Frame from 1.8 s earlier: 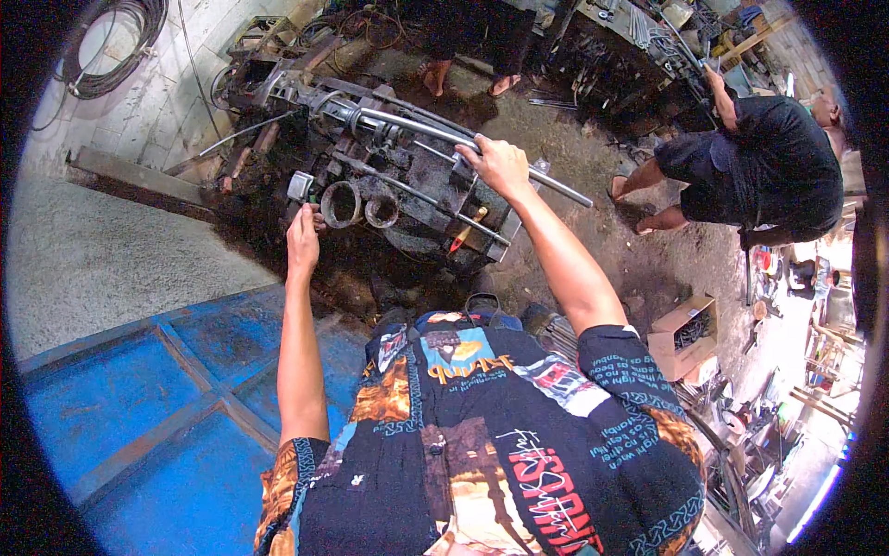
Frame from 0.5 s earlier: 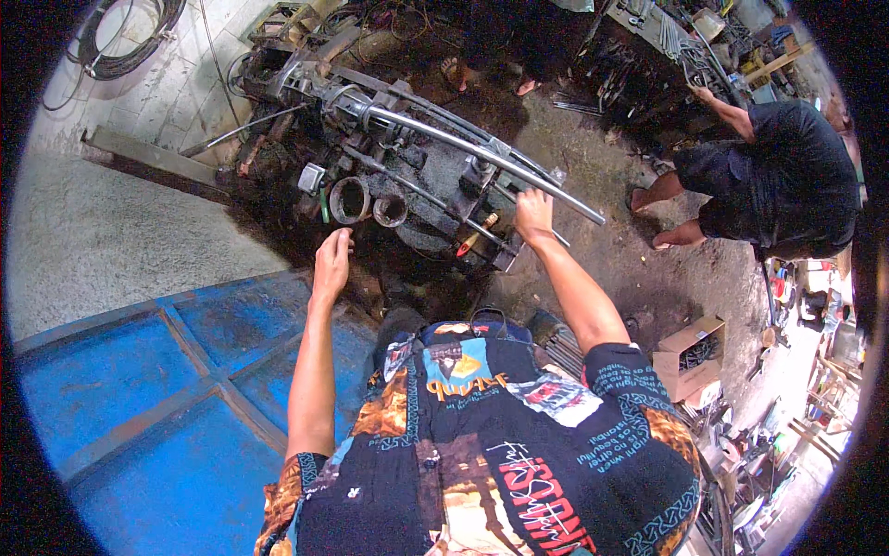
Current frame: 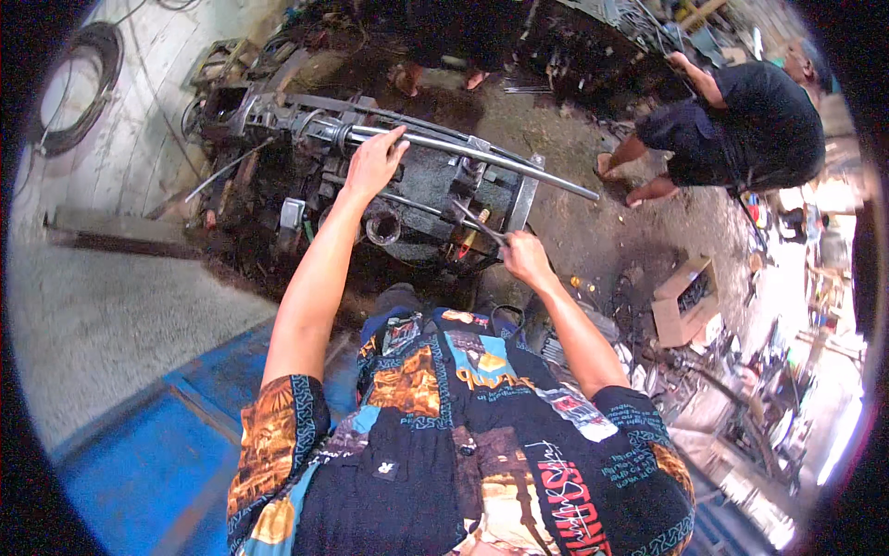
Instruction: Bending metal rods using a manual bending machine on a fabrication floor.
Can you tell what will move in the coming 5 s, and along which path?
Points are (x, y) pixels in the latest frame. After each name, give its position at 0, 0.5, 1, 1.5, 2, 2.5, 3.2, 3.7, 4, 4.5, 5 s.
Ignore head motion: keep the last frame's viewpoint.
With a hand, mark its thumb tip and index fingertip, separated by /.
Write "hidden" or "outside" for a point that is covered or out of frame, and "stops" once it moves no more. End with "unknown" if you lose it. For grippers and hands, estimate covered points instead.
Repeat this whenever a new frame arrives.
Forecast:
short thin steel rod: (500, 238) (444, 204) (445, 216) (459, 140) (490, 101) (484, 116) (432, 146) (455, 156) (570, 216) (618, 378) (583, 390)
left hand: (406, 146)/(403, 124) (366, 139)/(362, 118) (316, 194)/(310, 178) (297, 142)/(307, 131) (261, 97)/(304, 71) (264, 99)/(312, 70) (238, 112)/(285, 79) (286, 103)/(323, 79) (416, 116)/(439, 102) (638, 304)/(640, 293) (622, 365)/(621, 358)
right hand: (504, 249)/(509, 245) (443, 215)/(449, 217) (446, 222)/(452, 220) (451, 152)/(456, 146) (516, 113)/(516, 109) (506, 124)/(506, 122) (440, 163)/(450, 146) (460, 176)/(471, 161) (571, 235)/(578, 224) (619, 377)/(618, 378) (586, 389)/(582, 392)

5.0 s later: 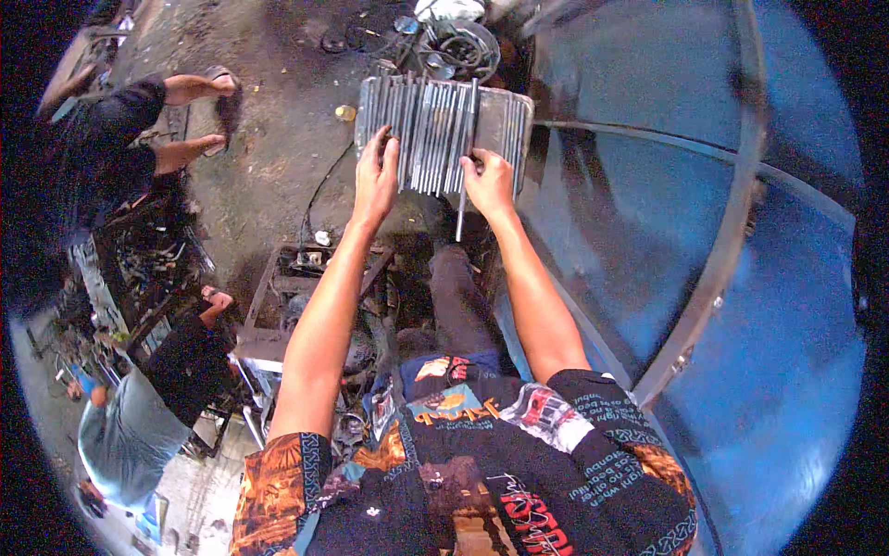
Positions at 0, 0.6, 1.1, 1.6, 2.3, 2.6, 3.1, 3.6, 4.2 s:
short thin steel rod: (467, 158) (460, 140) hidden hidden hidden hidden hidden hidden hidden
short thin steel rod: hidden hidden (511, 145) (506, 155) (247, 253) (210, 444) (258, 524) (263, 535) (278, 545)
left hand: (391, 142)/(385, 128) (412, 144)/(404, 137) (421, 158)/(410, 150) (409, 174)/(397, 165) (207, 390)/(199, 357) (235, 503)/(219, 475) (278, 535)/(269, 529) (292, 532)/(285, 528) outside/(289, 552)
right hand: (463, 158)/(472, 153) (453, 143)/(458, 146) (500, 152)/(512, 147) (497, 152)/(508, 155) (245, 239)/(250, 236) (201, 442)/(205, 437) (252, 529)/(255, 521) (271, 555)/(274, 548) (270, 545)/(273, 537)

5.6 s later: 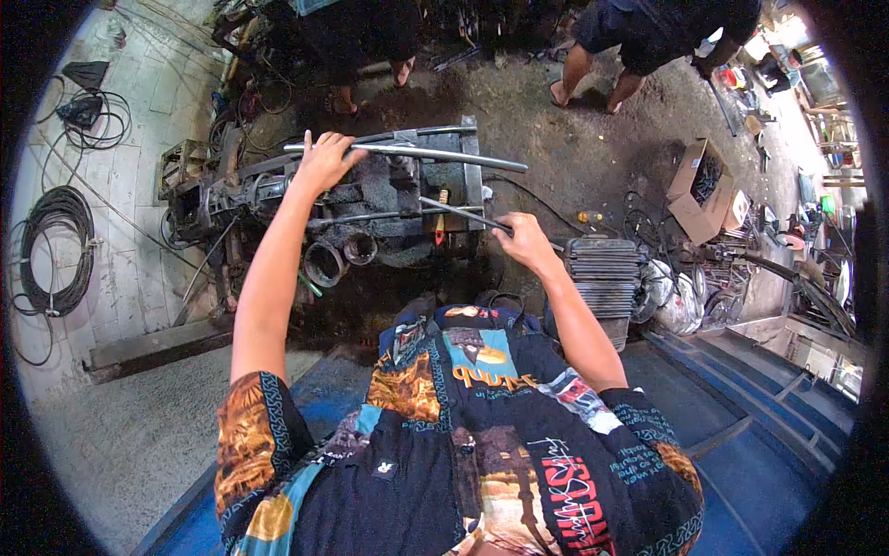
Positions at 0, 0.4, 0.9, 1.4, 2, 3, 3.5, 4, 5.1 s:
long silver metal pipe: (410, 150) (409, 155) (449, 149) (451, 147) (452, 144) (448, 154) (448, 154) (448, 154) (425, 136)
short thin steel rod: (492, 222) (505, 202) (509, 182) (508, 182) (468, 168) (452, 170) (453, 169) (451, 168) (431, 166)
left hand: (362, 154)/(348, 136) (361, 137)/(341, 155) (385, 136)/(367, 160) (383, 136)/(368, 158) (371, 151)/(363, 144) (388, 171)/(386, 172) (383, 174)/(381, 175) (384, 175)/(382, 173) (338, 190)/(336, 181)
right hand: (495, 232)/(497, 224) (509, 207)/(511, 202) (508, 184)/(510, 183) (504, 184)/(508, 183) (463, 171)/(457, 154) (508, 170)/(512, 160) (500, 169)/(501, 163) (501, 168)/(502, 161) (482, 190)/(491, 171)

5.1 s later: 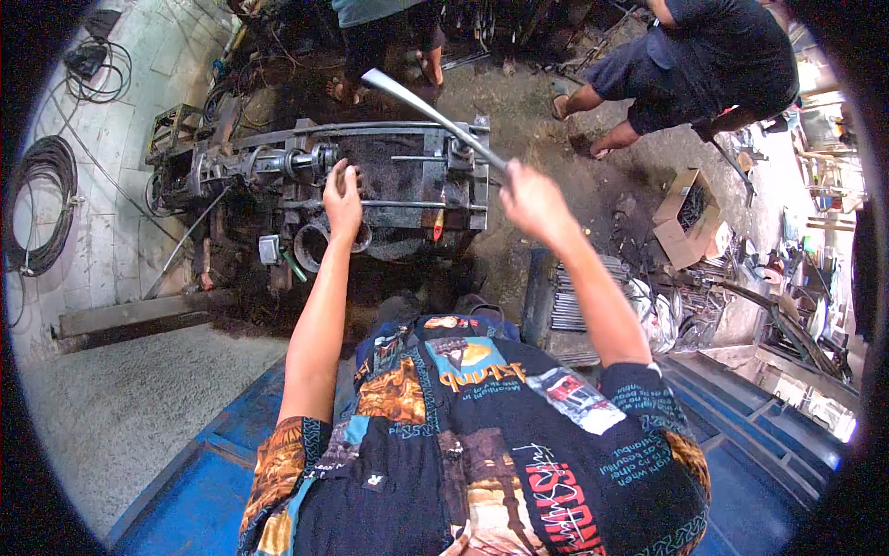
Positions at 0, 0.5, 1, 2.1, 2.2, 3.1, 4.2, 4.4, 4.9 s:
long silver metal pipe: (451, 126) (468, 150) (458, 151) (441, 139) (442, 143) (439, 133) (446, 138) stops
left hand: (345, 171)/(343, 162) (260, 192)/(271, 180) (290, 184)/(301, 175) (415, 225)/(404, 231) (408, 224)/(397, 230) (357, 173)/(347, 167) (371, 157)/(365, 153) (374, 163)/(368, 155) (342, 231)/(311, 204)
right hand: (498, 190)/(508, 172) (463, 114)/(490, 118) (440, 160)/(459, 176) (486, 38)/(474, 50) (489, 40)/(483, 54) (556, 86)/(551, 95) (576, 116)/(575, 121) (576, 114)/(571, 117) (458, 244)/(454, 248)

